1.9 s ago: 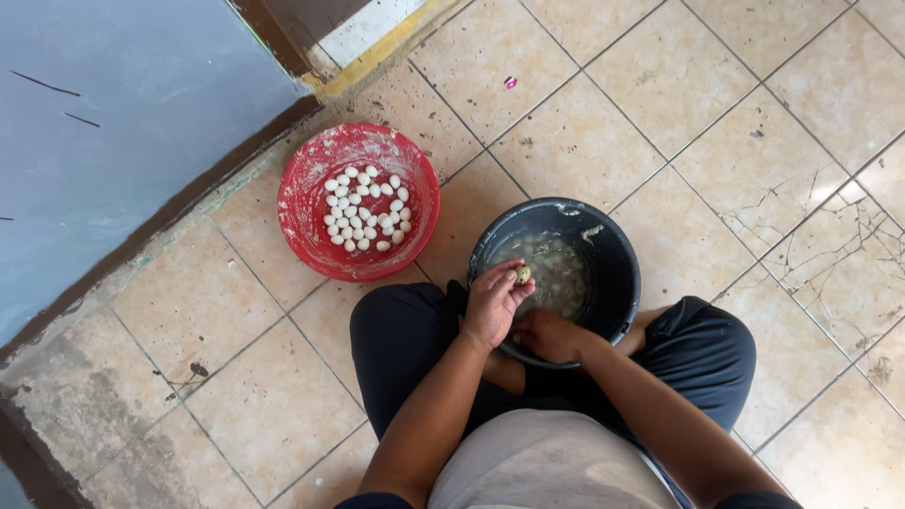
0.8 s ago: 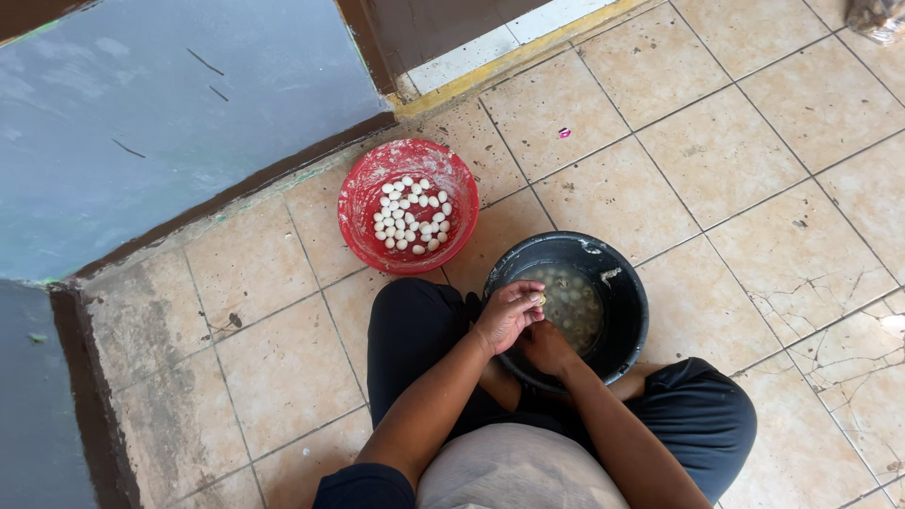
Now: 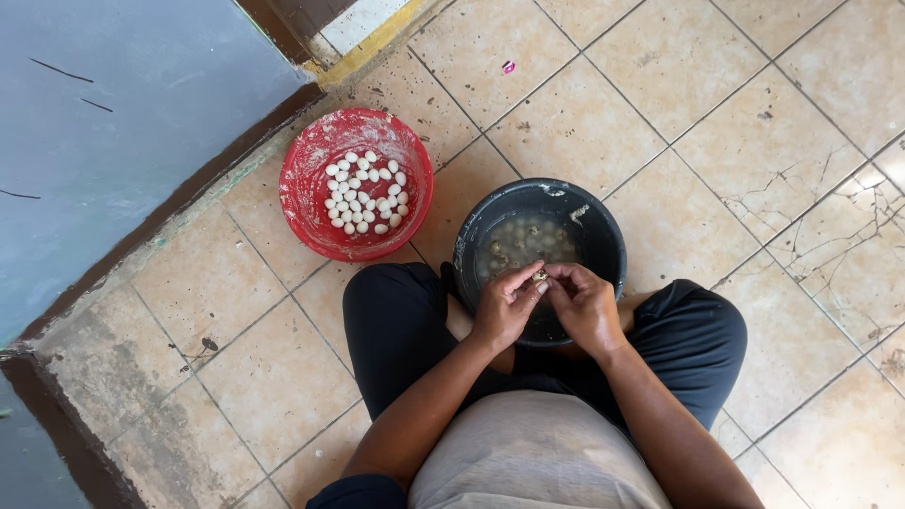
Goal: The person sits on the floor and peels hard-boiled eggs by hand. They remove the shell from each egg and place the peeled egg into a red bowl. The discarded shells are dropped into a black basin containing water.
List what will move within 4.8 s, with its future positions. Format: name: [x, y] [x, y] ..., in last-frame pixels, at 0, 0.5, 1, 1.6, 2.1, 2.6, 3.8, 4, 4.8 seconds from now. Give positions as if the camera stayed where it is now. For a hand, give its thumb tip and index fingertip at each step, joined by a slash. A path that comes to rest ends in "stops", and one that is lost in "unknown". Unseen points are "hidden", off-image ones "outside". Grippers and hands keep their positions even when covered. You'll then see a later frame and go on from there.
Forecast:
left hand: [546, 284]/[544, 259] [532, 278]/[545, 268] [543, 282]/[547, 262] [556, 287]/[558, 267] [543, 272]/[553, 259] [531, 275]/[537, 269] [527, 275]/[533, 263] [532, 281]/[534, 266] [527, 283]/[537, 268]
right hand: [548, 281]/[547, 271] [554, 271]/[558, 262] [546, 278]/[550, 266] [563, 289]/[567, 276] [561, 282]/[565, 275] [577, 262]/[574, 251] [542, 279]/[547, 268] [549, 280]/[549, 269] [550, 290]/[549, 284]

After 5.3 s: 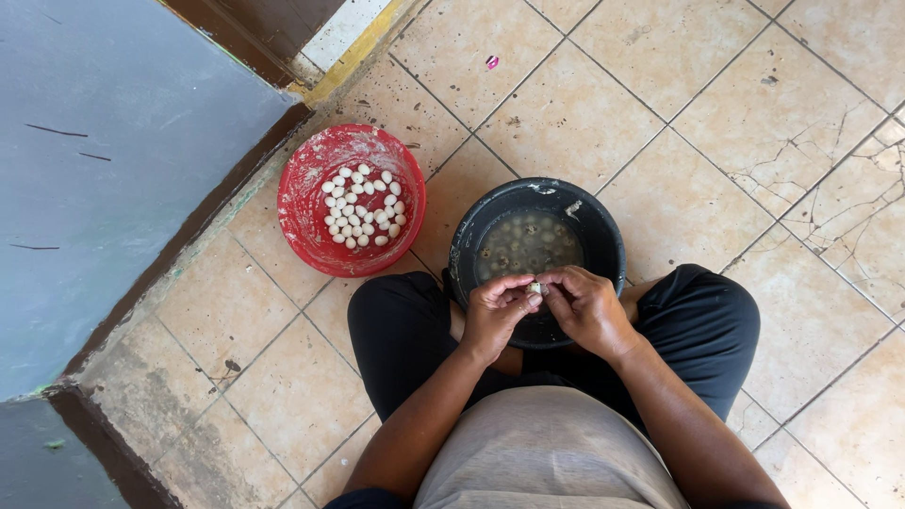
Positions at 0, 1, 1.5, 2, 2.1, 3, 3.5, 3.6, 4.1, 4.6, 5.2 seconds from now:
right hand: [542, 290]/[541, 280] [566, 273]/[561, 264] [549, 287]/[544, 276] [554, 283]/[552, 281] [553, 290]/[550, 282] [554, 293]/[554, 288] [553, 301]/[552, 296] [559, 284]/[558, 278] [543, 295]/[544, 286] [556, 291]/[555, 285] [578, 263]/[577, 257]

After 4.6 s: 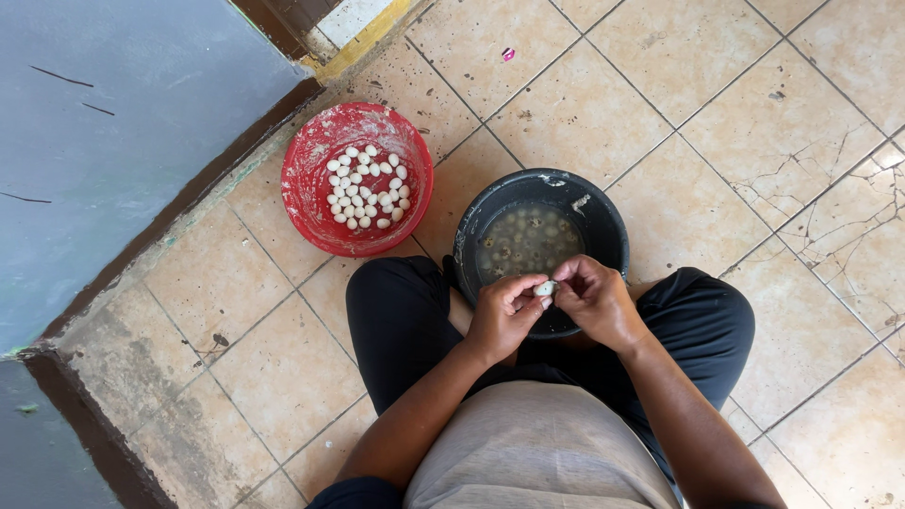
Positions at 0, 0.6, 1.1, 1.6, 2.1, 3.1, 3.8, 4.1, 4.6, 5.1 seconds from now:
small quail egg: [544, 288] [532, 282] [529, 287] [527, 285] [526, 286] [438, 239] hidden hidden hidden hidden
left hand: [548, 301]/[548, 277] [527, 280]/[536, 276] [528, 287]/[526, 280] [532, 291]/[540, 271] [531, 292]/[540, 273] [447, 247]/[443, 228] [386, 188]/[366, 171] [519, 258]/[518, 239] [536, 262]/[534, 252] [533, 264]/[537, 251]
right hand: [555, 286]/[555, 280] [579, 259]/[578, 253] [542, 289]/[541, 281] [551, 281]/[552, 274] [529, 295]/[528, 281] [557, 289]/[552, 283] [544, 272]/[547, 265] [544, 253]/[533, 251] [548, 256]/[538, 250] [552, 262]/[550, 257]

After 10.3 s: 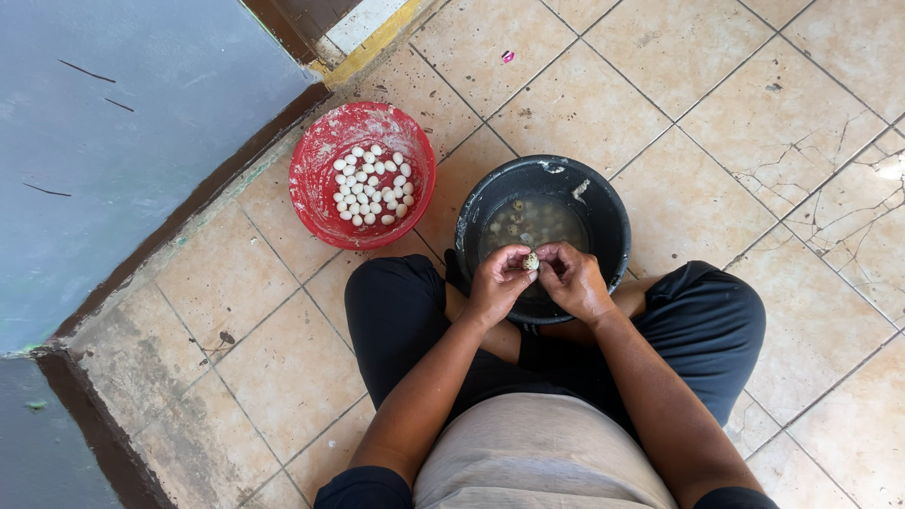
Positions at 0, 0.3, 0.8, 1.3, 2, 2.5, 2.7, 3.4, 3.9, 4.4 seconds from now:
small quail egg: [530, 262] [529, 263] [528, 262] [529, 260] [533, 265] [529, 263] [528, 262] [524, 256] [530, 264] [408, 205]
left hand: [535, 273]/[532, 251] [535, 275]/[533, 253] [523, 261]/[533, 252] [525, 259]/[532, 253] [526, 262]/[537, 261] [530, 266]/[536, 251] [524, 266]/[531, 249] [529, 266]/[529, 249] [531, 271]/[537, 256] [409, 213]/[404, 205]
right hand: [539, 266]/[538, 253] [540, 264]/[542, 254] [545, 265]/[545, 256] [539, 264]/[540, 252] [545, 264]/[546, 256] [547, 270]/[544, 264] [560, 258]/[553, 253] [537, 262]/[534, 255] [546, 262]/[547, 256] [556, 249]/[559, 242]

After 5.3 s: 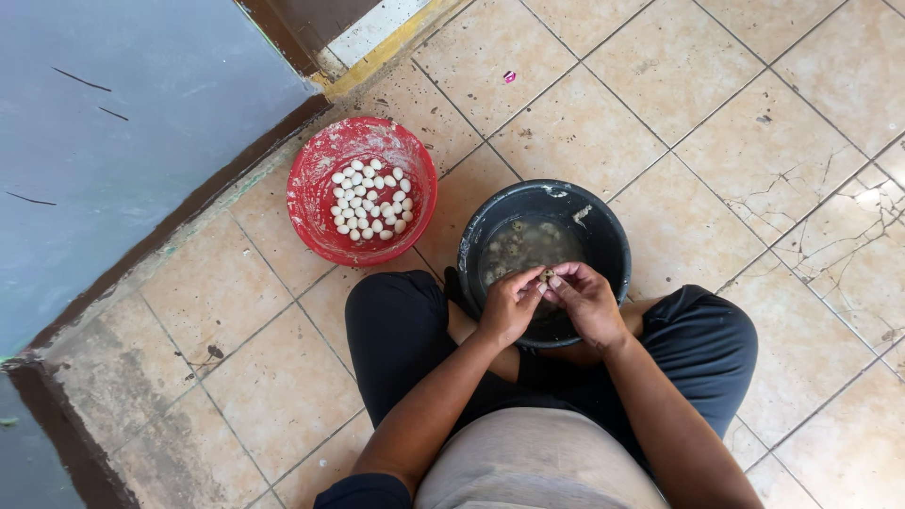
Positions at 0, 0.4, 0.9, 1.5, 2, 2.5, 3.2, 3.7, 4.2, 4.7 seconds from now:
right hand: [555, 277]/[550, 274] [553, 281]/[554, 274] [555, 284]/[557, 280] [551, 285]/[556, 280] [566, 279]/[569, 274] [554, 286]/[556, 279] [560, 287]/[561, 285] [569, 276]/[572, 273] [551, 276]/[550, 268] [567, 267]/[568, 260]

